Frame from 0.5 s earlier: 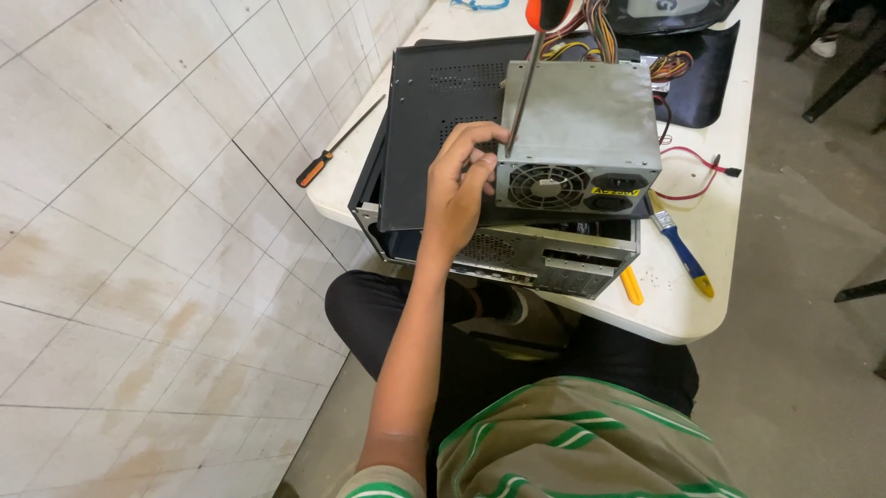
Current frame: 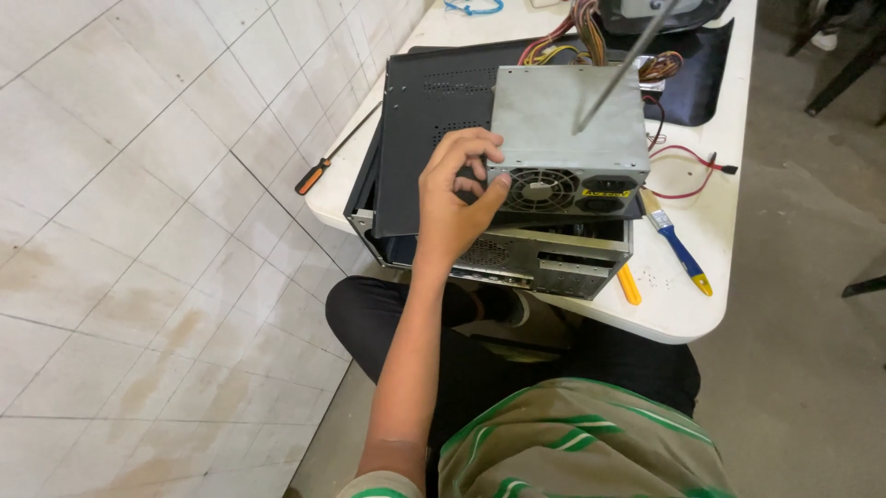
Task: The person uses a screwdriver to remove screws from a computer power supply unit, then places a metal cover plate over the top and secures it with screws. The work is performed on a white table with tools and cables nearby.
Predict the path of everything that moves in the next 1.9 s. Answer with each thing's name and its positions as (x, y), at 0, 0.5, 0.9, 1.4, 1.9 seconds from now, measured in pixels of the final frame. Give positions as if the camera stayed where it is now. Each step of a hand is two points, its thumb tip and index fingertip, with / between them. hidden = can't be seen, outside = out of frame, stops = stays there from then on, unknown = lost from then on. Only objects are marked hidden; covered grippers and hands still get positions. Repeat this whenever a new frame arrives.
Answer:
long screwdriver with orange and black handle: hidden (821, 162) (651, 230) (792, 159) (763, 303)
left hand: (504, 169)/(503, 158) (504, 177)/(496, 158) (502, 159)/(492, 157) (507, 171)/(499, 162) (378, 120)/(382, 108)

